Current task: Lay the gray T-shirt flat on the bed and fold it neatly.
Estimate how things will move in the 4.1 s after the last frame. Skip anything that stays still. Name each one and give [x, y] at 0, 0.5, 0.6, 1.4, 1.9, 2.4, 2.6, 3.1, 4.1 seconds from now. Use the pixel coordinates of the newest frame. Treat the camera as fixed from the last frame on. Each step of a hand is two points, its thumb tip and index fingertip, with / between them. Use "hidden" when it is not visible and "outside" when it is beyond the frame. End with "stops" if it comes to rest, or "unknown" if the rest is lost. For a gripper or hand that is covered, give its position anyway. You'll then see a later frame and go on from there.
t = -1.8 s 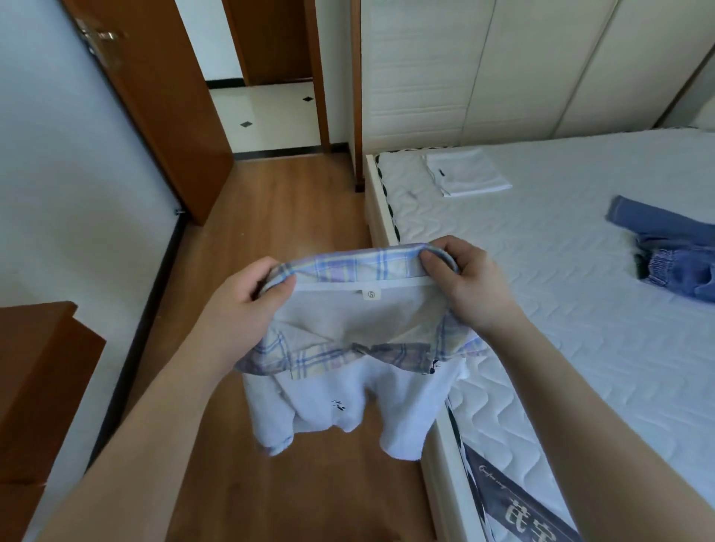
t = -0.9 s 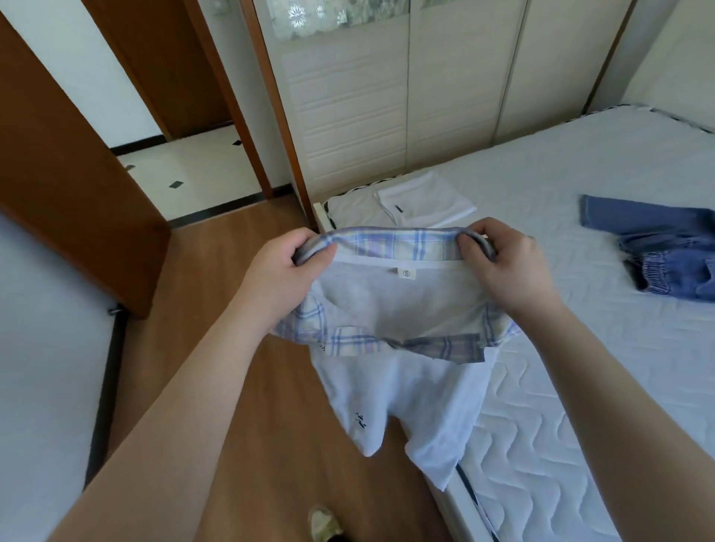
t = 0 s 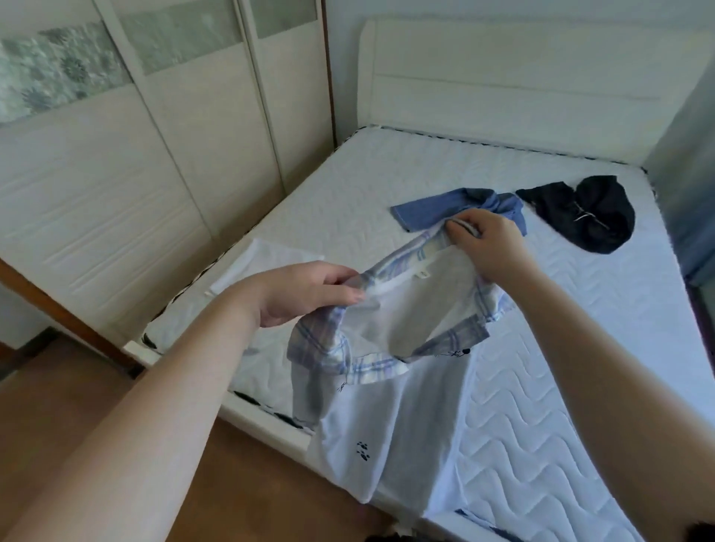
gray T-shirt with plaid collar: [397, 363] [363, 264] [353, 260] [351, 259] [375, 264] [395, 267] [425, 286] [407, 286] [360, 275]
left hand: [364, 295]/[372, 300] [338, 188]/[347, 190] [340, 184]/[347, 186] [395, 183]/[404, 187] [399, 192]/[408, 202] [386, 295]/[389, 284] [386, 317]/[389, 314] [362, 256]/[357, 258] [318, 203]/[321, 192]
right hand: [448, 224]/[449, 231] [410, 167]/[408, 179] [407, 172]/[404, 181] [393, 234]/[413, 231] [434, 216]/[413, 219] [455, 216]/[440, 214] [467, 205]/[455, 206] [522, 241]/[505, 252] [475, 281]/[480, 280]

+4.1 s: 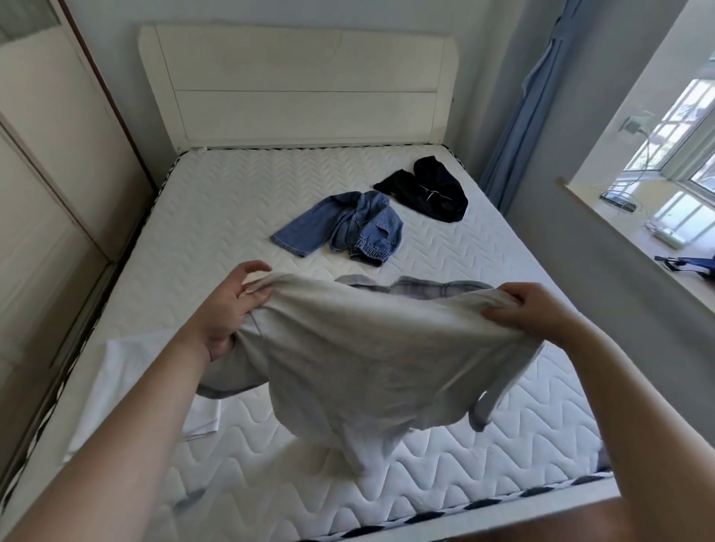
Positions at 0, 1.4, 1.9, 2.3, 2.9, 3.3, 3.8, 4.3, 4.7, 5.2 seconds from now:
gray T-shirt with plaid collar: [374, 358] [393, 316] [377, 327] [377, 327] [381, 332] [383, 320] [389, 312] [389, 322] [390, 330] [391, 328]
left hand: [270, 289]/[272, 275] [324, 261]/[318, 263] [346, 306]/[337, 295] [374, 408]/[376, 389] [377, 407]/[377, 399] [369, 397]/[379, 381] [349, 389]/[354, 370] [344, 394]/[347, 391] [336, 433]/[349, 423] [324, 436]/[320, 417]
right hand: [484, 310]/[487, 307] [450, 262]/[443, 264] [431, 297]/[427, 294] [419, 390]/[413, 387] [413, 408]/[409, 401] [416, 392]/[411, 378] [453, 367]/[443, 350] [465, 389]/[455, 385] [480, 425]/[465, 417] [485, 403]/[476, 399]

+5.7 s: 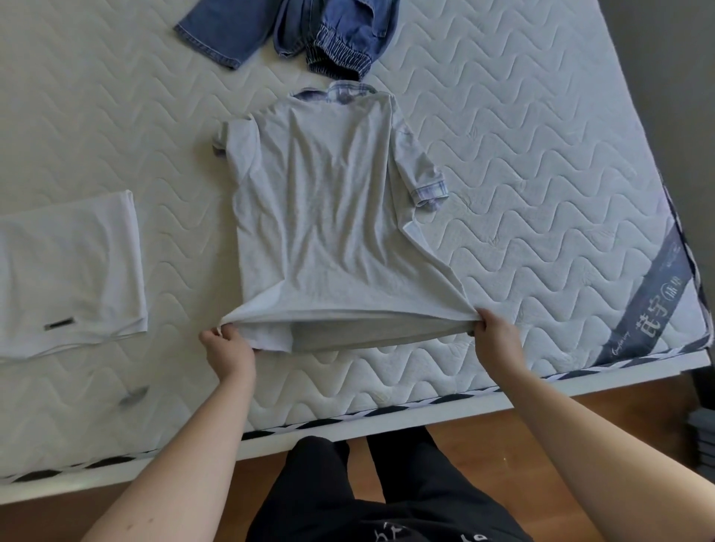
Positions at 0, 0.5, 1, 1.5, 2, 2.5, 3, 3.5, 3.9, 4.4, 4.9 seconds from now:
gray T-shirt with plaid collar: [333, 224] [332, 237] [326, 241] [328, 251] [327, 268] [282, 294] [283, 224] [263, 76] [268, 47] [274, 68] outside
left hand: [224, 328]/[225, 331] [226, 372]/[233, 347] [238, 350]/[241, 339] [234, 364]/[232, 352] [189, 366]/[185, 349] [128, 358]/[155, 350] outside unknown
right hand: [485, 326]/[466, 320] [494, 330]/[487, 323] [497, 345]/[480, 337] [494, 324]/[479, 326] [524, 338]/[511, 317] [452, 350]/[432, 329] [531, 92]/[490, 61] outside outside outside unknown

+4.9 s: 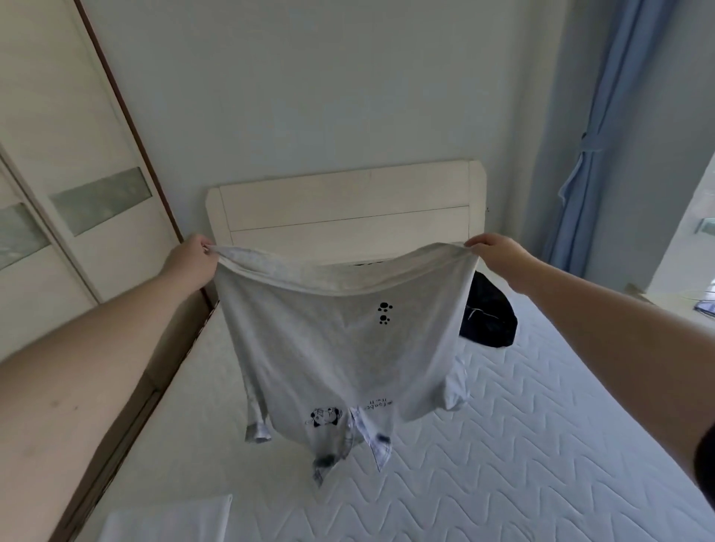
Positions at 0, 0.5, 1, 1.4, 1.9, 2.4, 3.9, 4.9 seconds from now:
gray T-shirt with plaid collar: [344, 341] [374, 424] outside outside outside outside outside outside
left hand: [210, 247]/[209, 247] [218, 429]/[217, 434] outside outside outside outside outside/[443, 521] [419, 459]/[432, 484]
right hand: [475, 247]/[463, 246] [513, 416]/[516, 426] outside outside outside outside [484, 540]/[499, 528] [432, 531]/[417, 522]

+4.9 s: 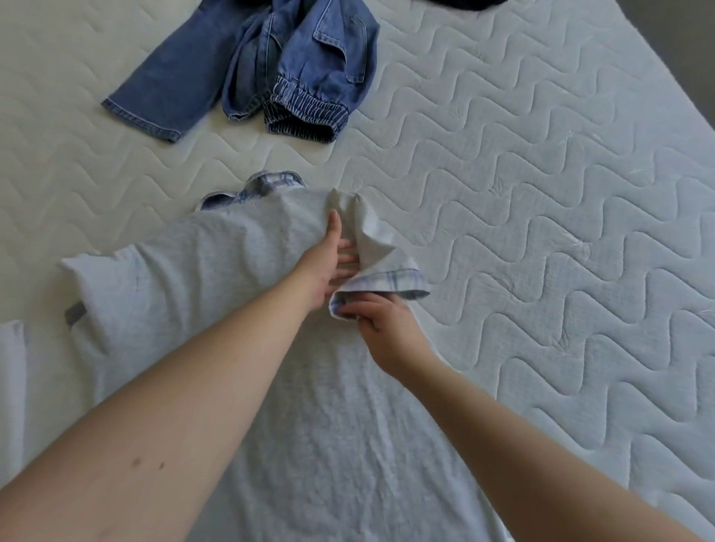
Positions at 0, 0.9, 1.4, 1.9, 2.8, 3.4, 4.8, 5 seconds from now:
gray T-shirt with plaid collar: [296, 374] [268, 385] [275, 385] [271, 388] [254, 388] [249, 400] [236, 434] [236, 439]
left hand: [335, 209]/[363, 245] [334, 320]/[334, 288] [320, 259]/[280, 241] [294, 265]/[286, 269] [245, 283]/[253, 261] [333, 367]/[324, 390] [391, 539]/[389, 533] [364, 536]/[361, 541]
right hand: [361, 315]/[336, 306] [326, 250]/[318, 243] [355, 329]/[352, 296] [352, 350]/[348, 343] [299, 367]/[281, 337] [386, 426]/[400, 380] outside outside

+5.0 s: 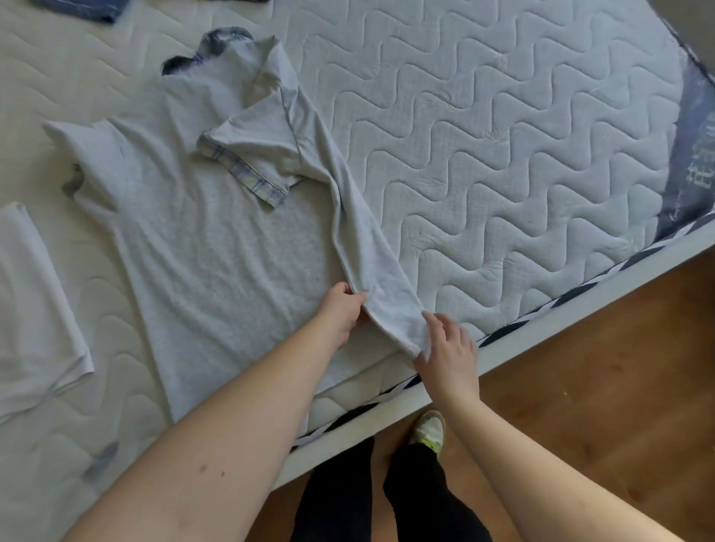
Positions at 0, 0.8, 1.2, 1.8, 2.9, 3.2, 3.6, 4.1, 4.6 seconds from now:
gray T-shirt with plaid collar: [251, 229] [263, 250] [264, 252] [261, 251] [229, 234] [241, 232] [258, 230] [250, 219] [250, 220]
left hand: [366, 291]/[364, 292] [381, 311]/[384, 315] [379, 307]/[386, 310] [374, 324]/[368, 329] [303, 234]/[306, 241] [262, 183]/[246, 177] [251, 142]/[245, 167] [210, 131]/[184, 125] [229, 139]/[189, 130]
right hand: [421, 353]/[426, 311] [424, 330]/[420, 311] [413, 334]/[422, 318] [434, 346]/[430, 342] [358, 261]/[356, 239] [338, 222]/[322, 186] [338, 193]/[312, 165] [310, 196]/[300, 166] [317, 185]/[315, 161]

